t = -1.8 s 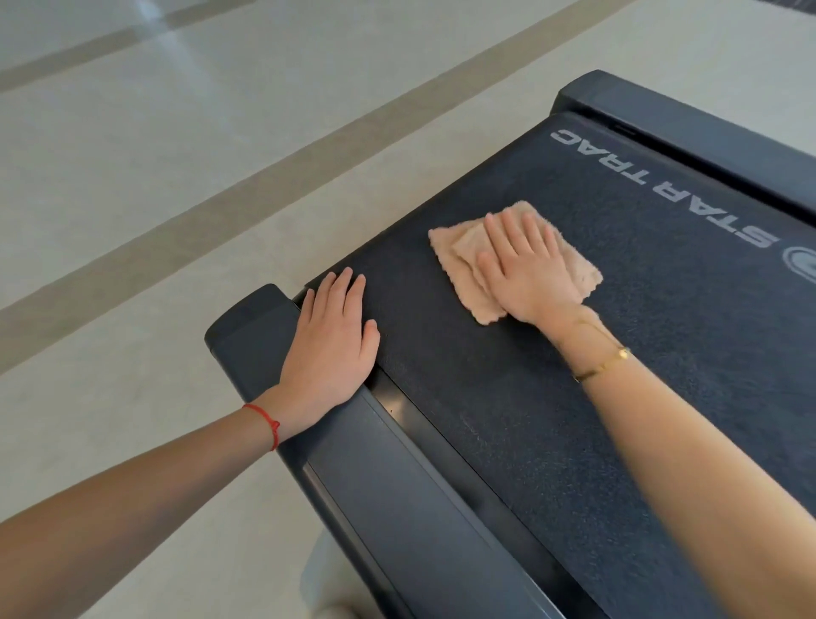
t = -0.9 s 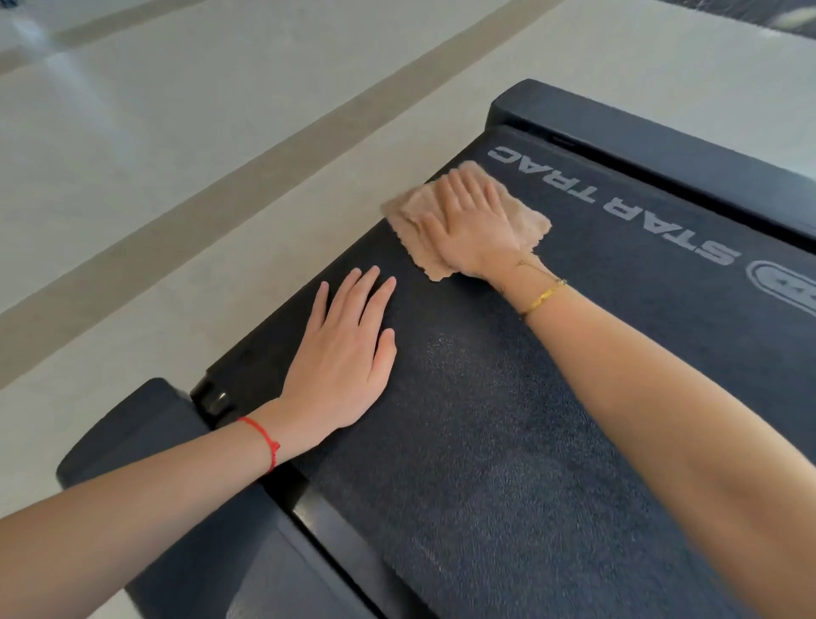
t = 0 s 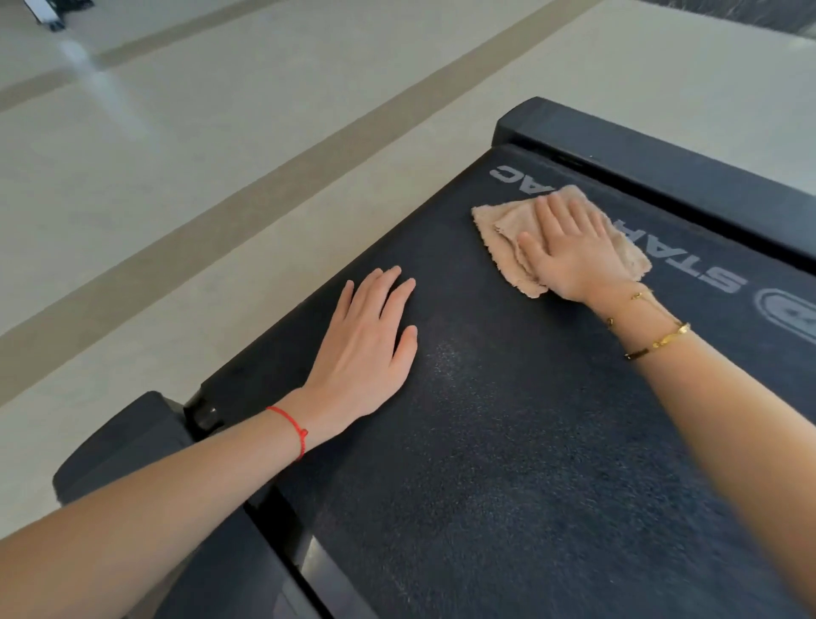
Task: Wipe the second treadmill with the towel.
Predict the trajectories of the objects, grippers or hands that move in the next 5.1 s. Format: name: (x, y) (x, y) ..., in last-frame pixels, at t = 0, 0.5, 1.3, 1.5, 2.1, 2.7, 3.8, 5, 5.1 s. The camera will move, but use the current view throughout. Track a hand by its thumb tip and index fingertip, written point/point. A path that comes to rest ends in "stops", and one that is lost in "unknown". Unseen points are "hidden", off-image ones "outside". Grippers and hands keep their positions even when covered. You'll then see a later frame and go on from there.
peach towel: (558, 241) (566, 206) (577, 329) (544, 466) (560, 493) (489, 586) (557, 546) (659, 365) (710, 341)
left hand: (409, 324)/(406, 278) (436, 294)/(434, 249) (414, 352)/(416, 299) (403, 378)/(409, 324) (400, 384)/(407, 332) (399, 384)/(408, 333) (399, 385)/(406, 334) (518, 356)/(518, 305) (516, 356)/(517, 305)
right hand: (523, 234)/(543, 198) (535, 192)/(559, 167) (542, 327)/(553, 277) (508, 483)/(506, 392) (520, 502)/(527, 414) (438, 599)/(453, 488) (510, 549)/(534, 450) (634, 350)/(656, 304) (680, 322)/(708, 283)

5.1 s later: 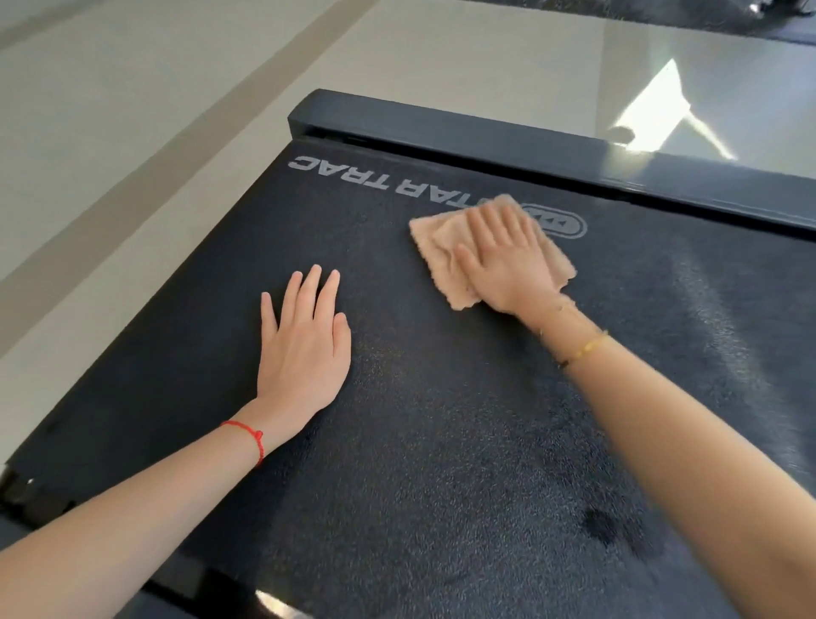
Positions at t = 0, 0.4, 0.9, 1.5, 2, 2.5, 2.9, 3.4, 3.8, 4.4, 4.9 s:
peach towel: (491, 253) (408, 196) (530, 228) (512, 353) (513, 435) (508, 437) (525, 427) (499, 529) outside (632, 588) (621, 262)
left hand: (337, 312)/(329, 269) (339, 313)/(330, 267) (339, 312)/(332, 269) (352, 344)/(349, 295) (353, 351)/(351, 302) (353, 353)/(349, 304) (364, 363)/(363, 314) (363, 367)/(363, 318) (397, 370)/(397, 319) (509, 370)/(510, 317) (519, 360)/(510, 308)
right hand: (463, 244)/(478, 208) (375, 193)/(384, 164) (499, 225)/(511, 192) (484, 350)/(488, 292) (479, 451)/(471, 372) (471, 448)/(472, 373) (484, 426)/(499, 359) (462, 534)/(468, 444) outside/(504, 534) (590, 600)/(590, 498) (587, 255)/(603, 220)

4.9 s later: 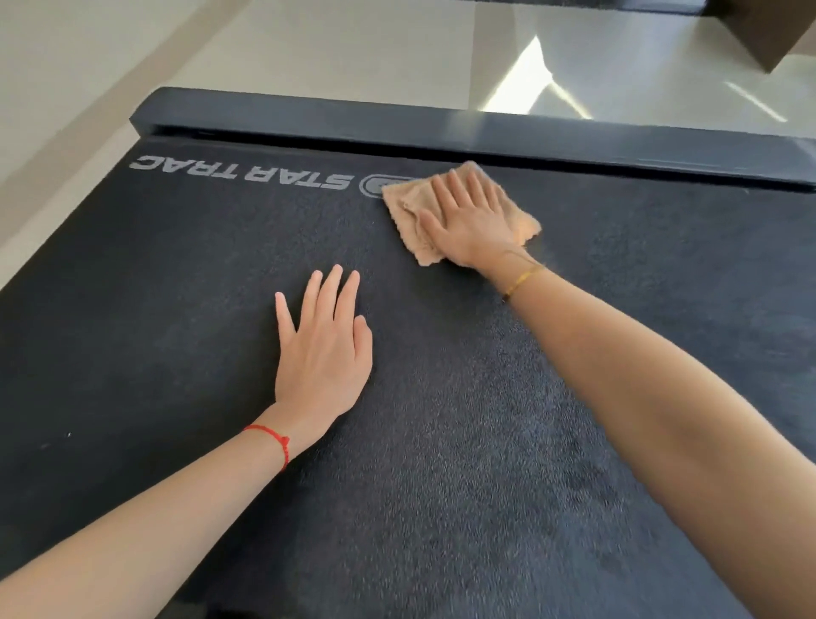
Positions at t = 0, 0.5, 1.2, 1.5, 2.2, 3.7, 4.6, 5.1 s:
peach towel: (459, 214) (501, 191) (500, 265) (513, 322) (458, 220) (572, 286) (533, 444) (461, 366)
left hand: (357, 316)/(348, 269) (357, 316)/(350, 270) (358, 317)/(352, 272) (357, 317)/(352, 271) (358, 314)/(350, 267) (409, 313)/(398, 265) (355, 366)/(345, 315) (287, 413)/(270, 359)
right hand: (424, 211)/(440, 178) (471, 184)/(485, 156) (472, 271)/(472, 228) (488, 340)/(479, 290) (425, 224)/(437, 188) (551, 299)/(559, 255) (515, 479)/(487, 403) (422, 392)/(419, 321)

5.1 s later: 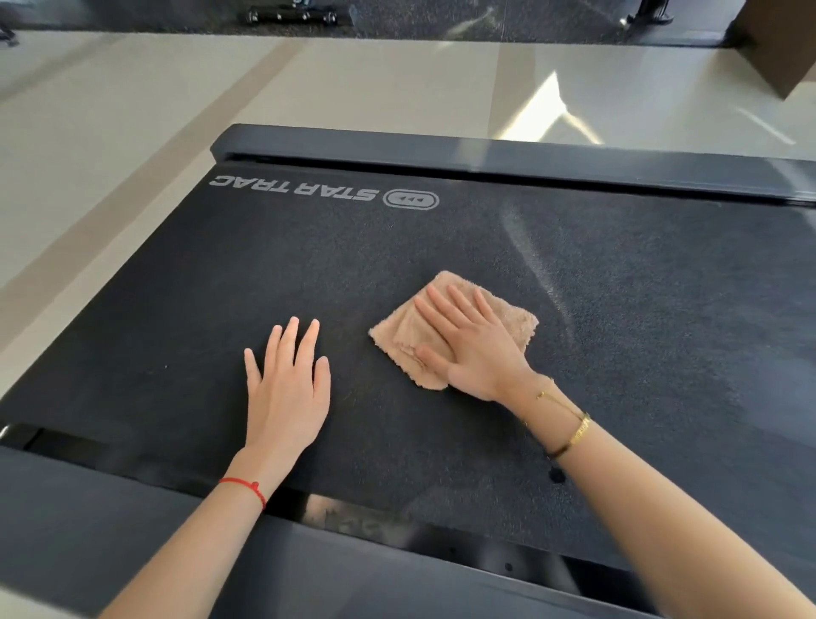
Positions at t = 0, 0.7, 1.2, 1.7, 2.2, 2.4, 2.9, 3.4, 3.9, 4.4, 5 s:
peach towel: (451, 331) (419, 383) (420, 349) (429, 337) (440, 388) (442, 362) (520, 361) (483, 409) (491, 448) (500, 387) (532, 372)
left hand: (318, 358)/(308, 320) (316, 362)/(308, 323) (314, 362)/(306, 323) (315, 362)/(307, 323) (316, 363)/(307, 324) (315, 364)/(306, 323) (315, 363)/(306, 324) (315, 364)/(306, 324) (315, 363)/(307, 325) (378, 335)/(372, 296) (440, 308)/(436, 270)
right hand: (419, 347)/(420, 297) (388, 413)/(378, 354) (390, 366)/(386, 318) (402, 352)/(396, 308) (417, 405)/(403, 352) (411, 379)/(407, 329) (487, 366)/(493, 321) (457, 423)/(446, 369) (467, 477)/(449, 416) (475, 406)/(468, 360) (505, 378)/(512, 329)

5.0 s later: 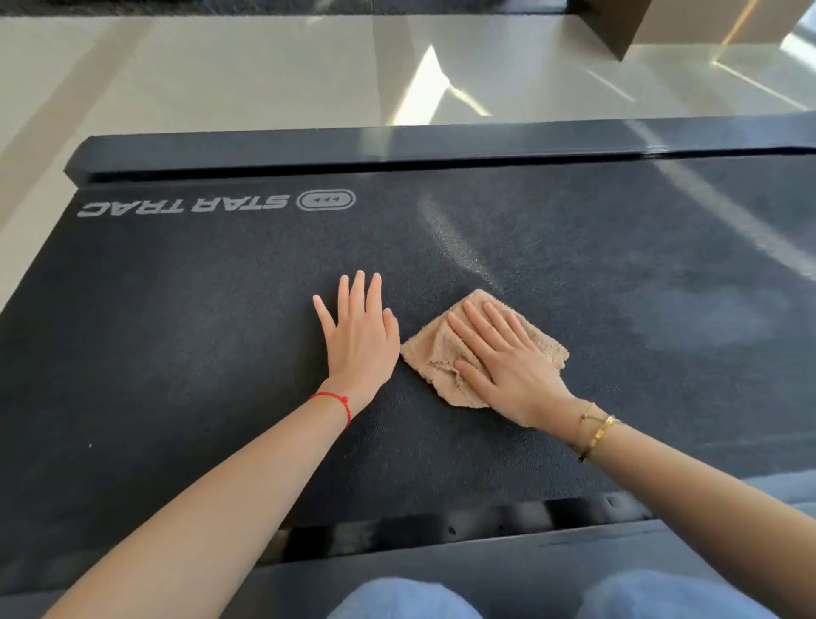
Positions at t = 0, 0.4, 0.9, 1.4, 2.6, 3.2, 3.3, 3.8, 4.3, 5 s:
peach towel: (482, 350) (468, 267) (463, 279) (467, 281) (400, 249) (374, 242) (375, 272) (396, 228) (445, 221) (449, 202)
left hand: (384, 308)/(372, 270) (374, 309)/(353, 274) (360, 328)/(329, 301) (360, 376)/(321, 354) (354, 377)/(319, 356) (355, 375)/(318, 355) (355, 375)/(318, 355) (355, 374)/(317, 356) (383, 337)/(347, 314) (386, 336)/(349, 315)
right hand: (460, 361)/(455, 313) (448, 272)/(442, 241) (449, 292)/(433, 264) (454, 295)/(431, 266) (379, 257)/(367, 231) (356, 251)/(338, 229) (365, 287)/(338, 268) (377, 235)/(361, 213) (434, 224)/(419, 198) (438, 203)/(421, 180)

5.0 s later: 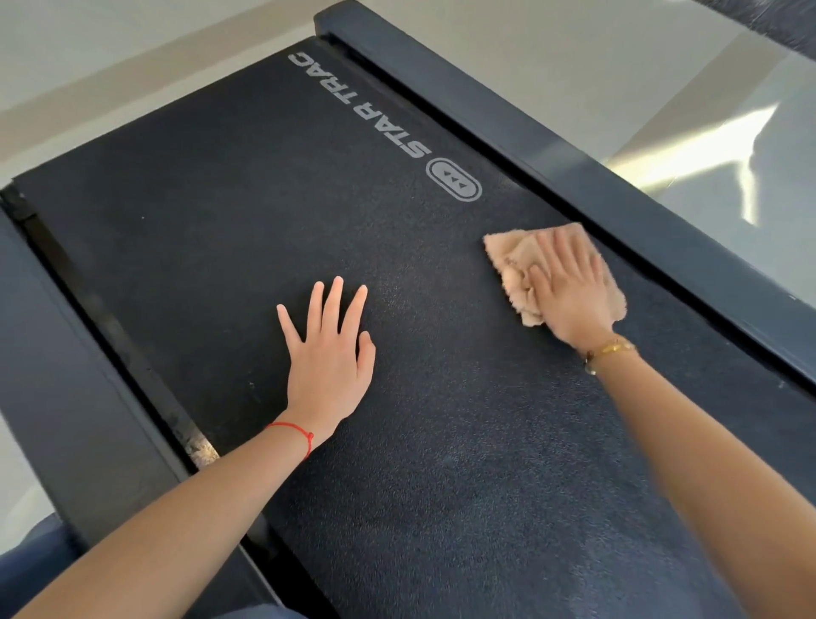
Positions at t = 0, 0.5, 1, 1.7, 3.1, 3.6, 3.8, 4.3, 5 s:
peach towel: (553, 276) (476, 360) (520, 295) (499, 318) (430, 489) outside outside outside outside
left hand: (362, 332)/(357, 289) (361, 334)/(356, 289) (362, 332)/(357, 289) (361, 332)/(356, 289) (311, 409)/(312, 358) (332, 473)/(332, 418) (347, 500)/(348, 443) (409, 549)/(413, 487) (471, 527)/(475, 469)
right hand: (539, 268)/(548, 233) (460, 374)/(445, 333) (497, 291)/(504, 257) (476, 317)/(481, 279) (407, 502)/(404, 443) outside/(400, 560) outside/(510, 560) outside (631, 609)/(646, 552)

